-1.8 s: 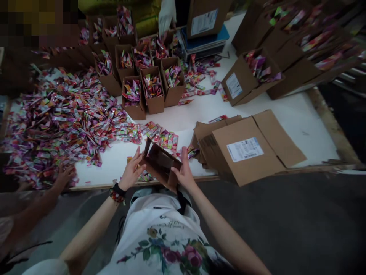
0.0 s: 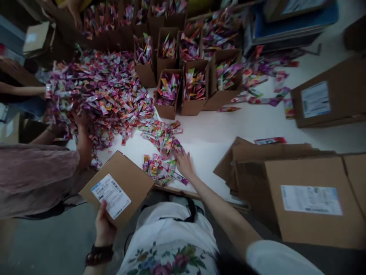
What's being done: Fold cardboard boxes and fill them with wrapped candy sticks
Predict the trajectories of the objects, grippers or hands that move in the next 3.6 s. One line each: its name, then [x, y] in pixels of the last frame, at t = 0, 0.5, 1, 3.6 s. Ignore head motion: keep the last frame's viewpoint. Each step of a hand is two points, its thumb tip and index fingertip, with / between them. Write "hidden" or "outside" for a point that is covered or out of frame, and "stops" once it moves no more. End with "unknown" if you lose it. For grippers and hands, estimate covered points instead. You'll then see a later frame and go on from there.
brown cardboard box with white label: [117, 189] [122, 203] [125, 201] [135, 175]
bunch of wrapped candy sticks: [166, 153] [156, 150] [157, 136] [114, 118]
left hand: [106, 202]/[108, 194] [110, 213]/[109, 206] [113, 207]/[116, 205] [122, 182]/[129, 177]
right hand: [177, 164]/[174, 154] [147, 175]/[152, 160] [169, 146]/[169, 124] [134, 120]/[135, 114]

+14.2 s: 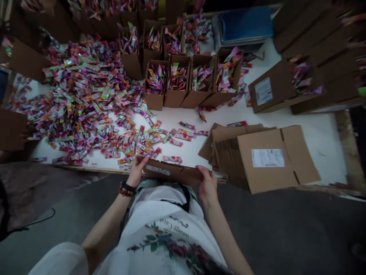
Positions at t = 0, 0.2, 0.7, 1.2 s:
brown cardboard box with white label: [172, 172] [167, 169] [165, 162] [167, 166]
right hand: [199, 166]/[198, 167] [192, 166]/[192, 163] [173, 152]/[181, 145] [172, 173]/[168, 154]

